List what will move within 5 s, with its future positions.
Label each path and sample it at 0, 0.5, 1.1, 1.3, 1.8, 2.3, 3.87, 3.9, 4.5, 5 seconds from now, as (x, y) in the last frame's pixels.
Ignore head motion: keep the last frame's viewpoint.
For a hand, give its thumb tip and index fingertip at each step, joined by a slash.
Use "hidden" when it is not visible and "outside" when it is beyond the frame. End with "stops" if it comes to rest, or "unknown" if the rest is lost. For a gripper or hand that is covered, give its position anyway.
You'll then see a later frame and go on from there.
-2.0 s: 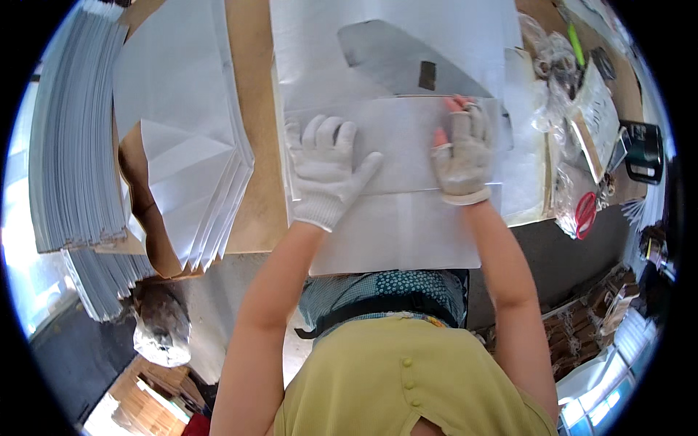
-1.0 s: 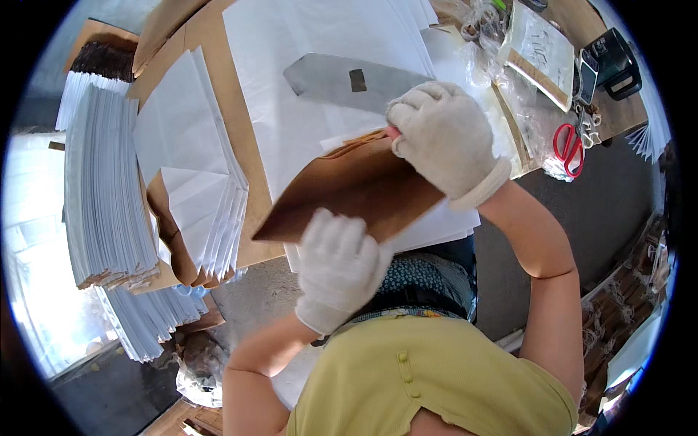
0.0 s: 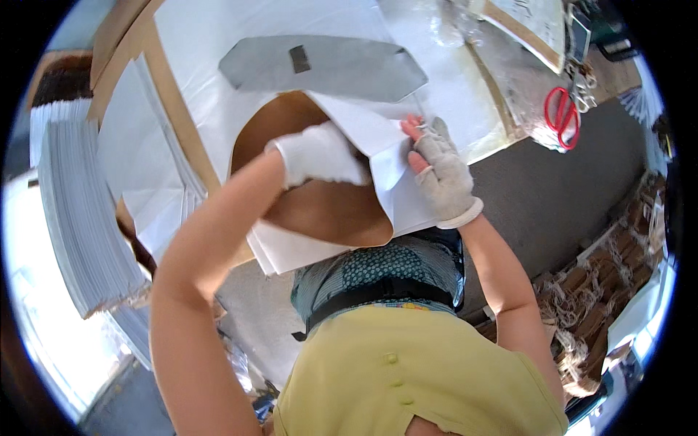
white paper bag with brown lining: (311, 109) (286, 128) (305, 137) (302, 135) (310, 137) (303, 136) (239, 154) (237, 155) (249, 143) (248, 136)
left hand: (374, 168)/(379, 148) (335, 101)/(337, 109) (334, 112)/(329, 110) (336, 112)/(329, 112) (335, 110)/(335, 107) (334, 106)/(332, 105) (266, 171)/(249, 148) (264, 171)/(246, 148) (290, 133)/(257, 112) (303, 195)/(267, 165)
right hand: (411, 156)/(405, 124) (393, 171)/(396, 123) (381, 186)/(373, 145) (371, 254)/(351, 228) (384, 230)/(363, 215) (386, 212)/(362, 197) (370, 205)/(343, 194) (371, 216)/(345, 206) (367, 214)/(346, 205) (279, 122)/(283, 112)

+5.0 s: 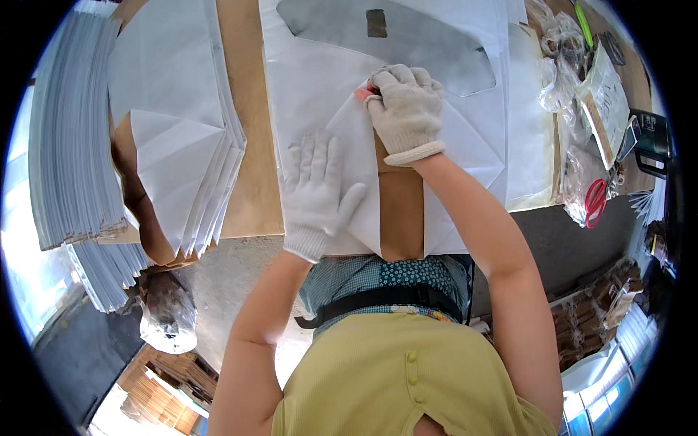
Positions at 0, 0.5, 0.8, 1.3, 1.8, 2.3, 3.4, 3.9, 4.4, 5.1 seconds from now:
gray metal template plate: (386, 32) (386, 32) (386, 32) (383, 28) (391, 174) (387, 173) (444, 148) (464, 163) (486, 160) (385, 169)
white paper bag with brown lining: (382, 104) (375, 99) (382, 93) (373, 83) (372, 113) (372, 113) (398, 108) (389, 103) (391, 99) (383, 76)
left hand: (360, 180)/(334, 133) (367, 194)/(338, 139) (405, 167)/(372, 103) (359, 187)/(327, 143) (320, 199)/(317, 177) (310, 202)/(311, 189) (360, 152)/(338, 116) (361, 157)/(371, 145) (366, 173)/(362, 145) (284, 185)/(289, 173)
right hand: (366, 93)/(373, 84) (417, 116)/(416, 95) (422, 148)/(420, 113) (480, 74)/(489, 58) (501, 156)/(502, 140) (481, 150)/(490, 140) (464, 171)/(465, 119) (461, 179)/(456, 135) (405, 161)/(394, 136) (485, 172)/(484, 133)

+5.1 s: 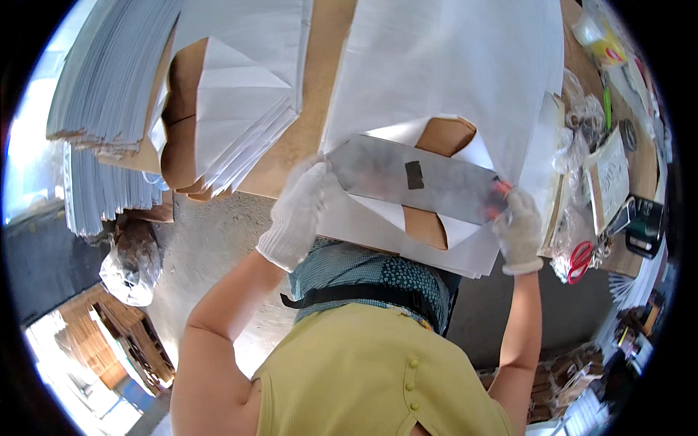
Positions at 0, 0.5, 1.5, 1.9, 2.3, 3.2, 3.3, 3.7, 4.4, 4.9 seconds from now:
gray metal template plate: (416, 178) (485, 111) (474, 94) stops
white paper bag with brown lining: (436, 104) (313, 86) (247, 57) stops
white paper bag with brown lining: (427, 229) (427, 229) (434, 118) (438, 120) (440, 100) (433, 92) (437, 91) (449, 88) (499, 106) (489, 138)
left hand: (322, 163)/(327, 156) (229, 102)/(224, 86) (324, 186)/(339, 177) (321, 177)/(332, 171) (339, 126)/(333, 144) (402, 147)/(396, 116) (402, 147)/(397, 116) (398, 143)/(392, 110) (415, 229)/(420, 218) (407, 251)/(398, 241)
right hand: (492, 213)/(500, 179) (558, 166)/(559, 156) (494, 277)/(490, 241) (536, 231)/(539, 225) (538, 189)/(531, 182) (501, 149)/(516, 142) (444, 138)/(461, 116) (493, 164)/(504, 144) (507, 178)/(509, 168) (519, 211)/(517, 193)

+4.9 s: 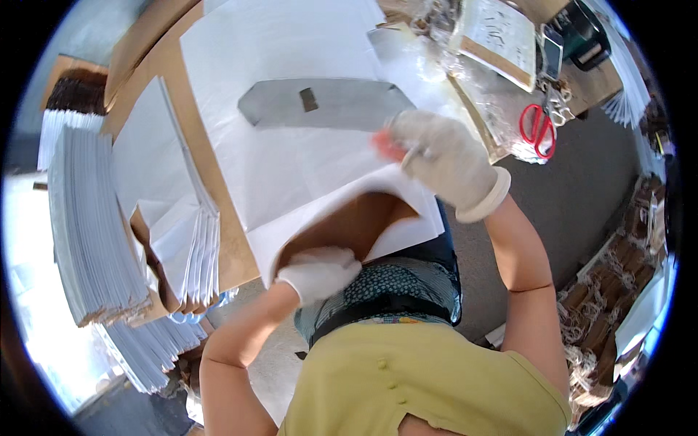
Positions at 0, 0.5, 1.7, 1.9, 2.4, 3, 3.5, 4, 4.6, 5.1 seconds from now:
gray metal template plate: (322, 102) (322, 102) (322, 102) (322, 102) (322, 102) (322, 102) (322, 102) (306, 86) (342, 193) (327, 197)
white paper bag with brown lining: (305, 136) (339, 119) (258, 142) (256, 151) (246, 168) (259, 156) (261, 139) (245, 142) (250, 168) (250, 168)
left hand: (357, 256)/(349, 253) (383, 174)/(392, 159) (261, 191)/(265, 170) (246, 193)/(268, 174) (249, 191)/(262, 174) (297, 199)/(273, 170) (321, 171)/(294, 140) (311, 206)/(285, 177) (292, 237)/(278, 214) (282, 244)/(276, 230)
right hand: (400, 157)/(386, 144) (416, 172)/(411, 153) (353, 179)/(348, 137) (331, 163)/(321, 128) (290, 210)/(291, 190) (364, 267)/(346, 259) (346, 163)/(336, 144) (380, 95)/(390, 65) (443, 146)/(435, 135) (409, 152)/(403, 138)

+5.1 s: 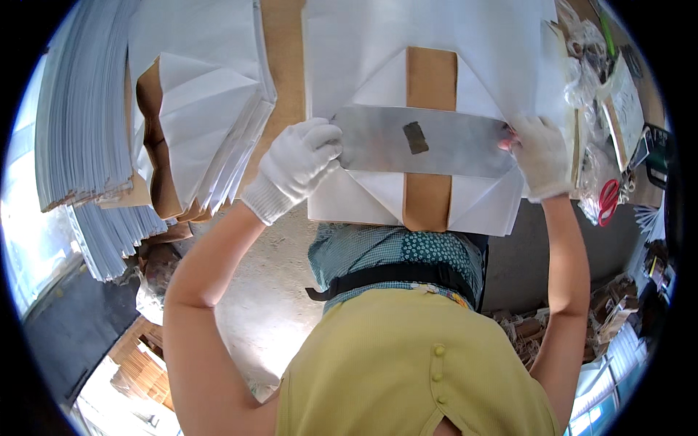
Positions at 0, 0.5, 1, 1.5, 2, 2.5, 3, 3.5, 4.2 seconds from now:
gray metal template plate: (422, 141) (428, 138) (472, 123) (490, 145) (509, 148) (471, 132) (428, 118) (466, 34) (562, 81)
white paper bag with brown lining: (425, 85) (450, 88) (448, 87) (442, 72) (453, 60) (460, 9) outside (171, 54) (190, 28)
left hand: (335, 168)/(338, 150) (371, 174)/(376, 167) (387, 120)/(376, 81) (394, 135)/(401, 117) (395, 146)/(399, 120) (372, 124)/(376, 102) (314, 105)/(333, 102) (107, 144)/(119, 141) (234, 107)/(238, 88)
right hand: (509, 138)/(512, 122) (500, 177)/(500, 146) (486, 152)/(489, 108) (485, 161)/(483, 120) (431, 137)/(424, 111) (460, 134)/(454, 108) (495, 142)/(515, 109) (563, 85)/(570, 70) (350, 366)/(323, 353)

